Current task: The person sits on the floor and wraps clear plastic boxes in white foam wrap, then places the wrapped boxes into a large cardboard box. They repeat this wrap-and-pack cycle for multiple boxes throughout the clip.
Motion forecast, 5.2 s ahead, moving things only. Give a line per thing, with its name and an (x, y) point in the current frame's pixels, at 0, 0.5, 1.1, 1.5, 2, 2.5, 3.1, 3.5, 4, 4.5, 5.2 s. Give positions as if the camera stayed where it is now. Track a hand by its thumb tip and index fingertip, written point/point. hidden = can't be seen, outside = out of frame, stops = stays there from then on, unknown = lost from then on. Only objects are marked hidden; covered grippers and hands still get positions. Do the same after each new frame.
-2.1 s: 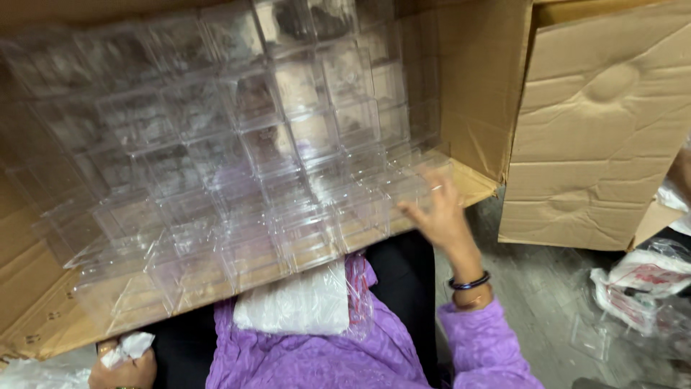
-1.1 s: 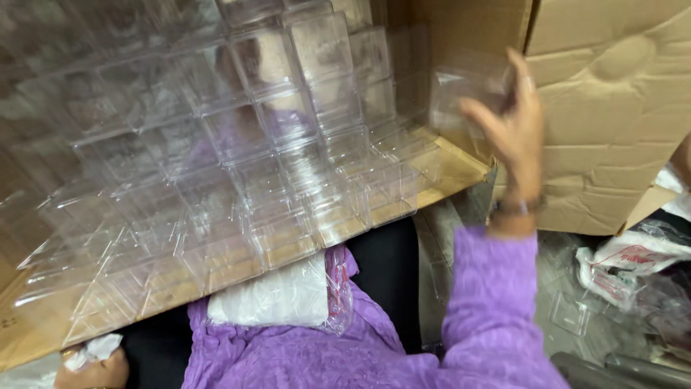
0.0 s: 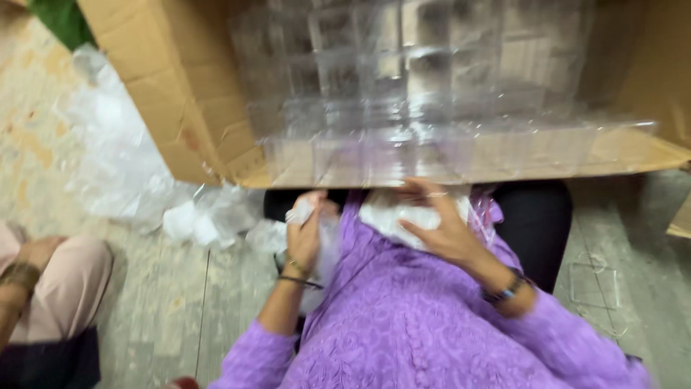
small crumpled white cloth: (301, 211) (311, 210) (288, 212) (252, 148) (249, 188) hidden hidden hidden hidden hidden (185, 209)
plastic bag with white foam wrap: (322, 254) (345, 246) (331, 246) (299, 192) (293, 211) (294, 263) (341, 274) (177, 241) hidden hidden hidden
left hand: (314, 203)/(322, 197) (339, 201)/(339, 204) (302, 204)/(315, 212) (266, 149)/(269, 142) (263, 178)/(271, 183) (274, 221)/(286, 221) (320, 286)/(335, 280) (169, 235)/(188, 236) (177, 185)/(179, 182) (189, 186)/(191, 186) (187, 211)/(183, 205)
right hand: (409, 221)/(414, 183) (368, 213)/(366, 202) (340, 206)/(342, 206) (315, 144)/(322, 142) (317, 165)/(321, 169) (319, 213)/(323, 217) (309, 283)/(308, 276) (309, 257)/(312, 250) (223, 225)/(226, 219) (190, 197)/(205, 178) (208, 223)/(206, 196)

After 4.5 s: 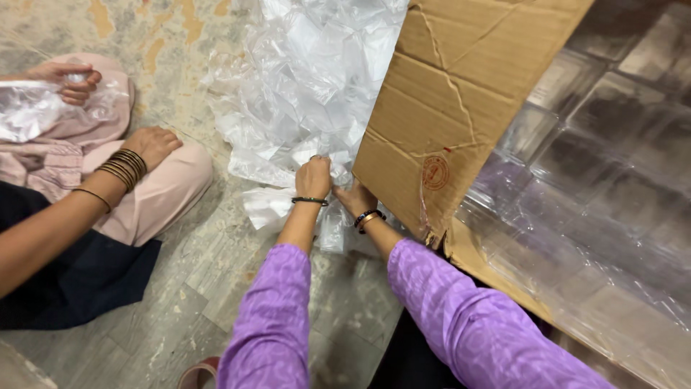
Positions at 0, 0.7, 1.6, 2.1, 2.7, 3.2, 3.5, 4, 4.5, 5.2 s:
small crumpled white cloth: hidden (331, 210) (400, 341) (366, 257) outside outside outside outside outside (527, 232)
clear bag with white foam square: hidden (322, 241) (358, 268) (305, 203) (305, 203) (305, 203) (305, 203) (305, 203) (305, 203) hidden
plastic bag with white foam wrap: hidden hidden outside (366, 313) outside outside outside outside outside (519, 299)
left hand: (328, 165)/(328, 164) (332, 214)/(332, 204) (406, 348)/(410, 348) (385, 257)/(384, 258) outside/(625, 381) outside outside outside outside (560, 236)/(555, 238)
right hand: (326, 180)/(349, 167) (334, 227)/(346, 194) (368, 265)/(366, 262) (412, 315)/(408, 289) outside outside outside outside outside (627, 290)/(621, 288)

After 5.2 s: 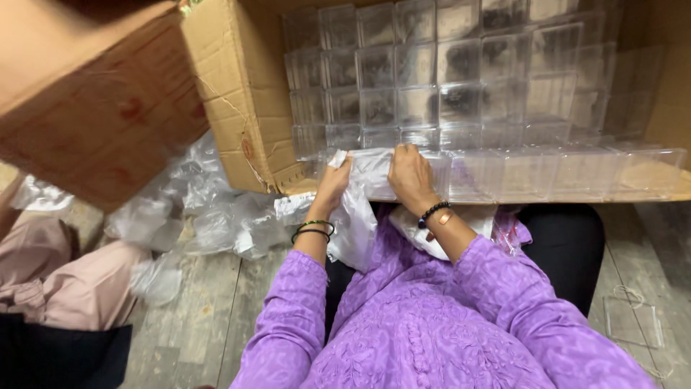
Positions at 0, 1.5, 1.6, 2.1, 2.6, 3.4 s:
small crumpled white cloth: (338, 159) (295, 245) (296, 247) hidden hidden (329, 223)
plastic bag with white foam wrap: (360, 200) (322, 243) (323, 244) (340, 241) (322, 253) (366, 236)
left hand: (353, 149)/(359, 153) (311, 243)/(313, 235) (309, 246)/(314, 238) (327, 252)/(325, 246) (314, 259)/(319, 264) (335, 200)/(349, 186)
right hand: (394, 154)/(399, 156) (358, 226)/(359, 231) (359, 229)/(360, 227) (358, 258)/(352, 222) (334, 254)/(339, 240) (374, 236)/(383, 219)

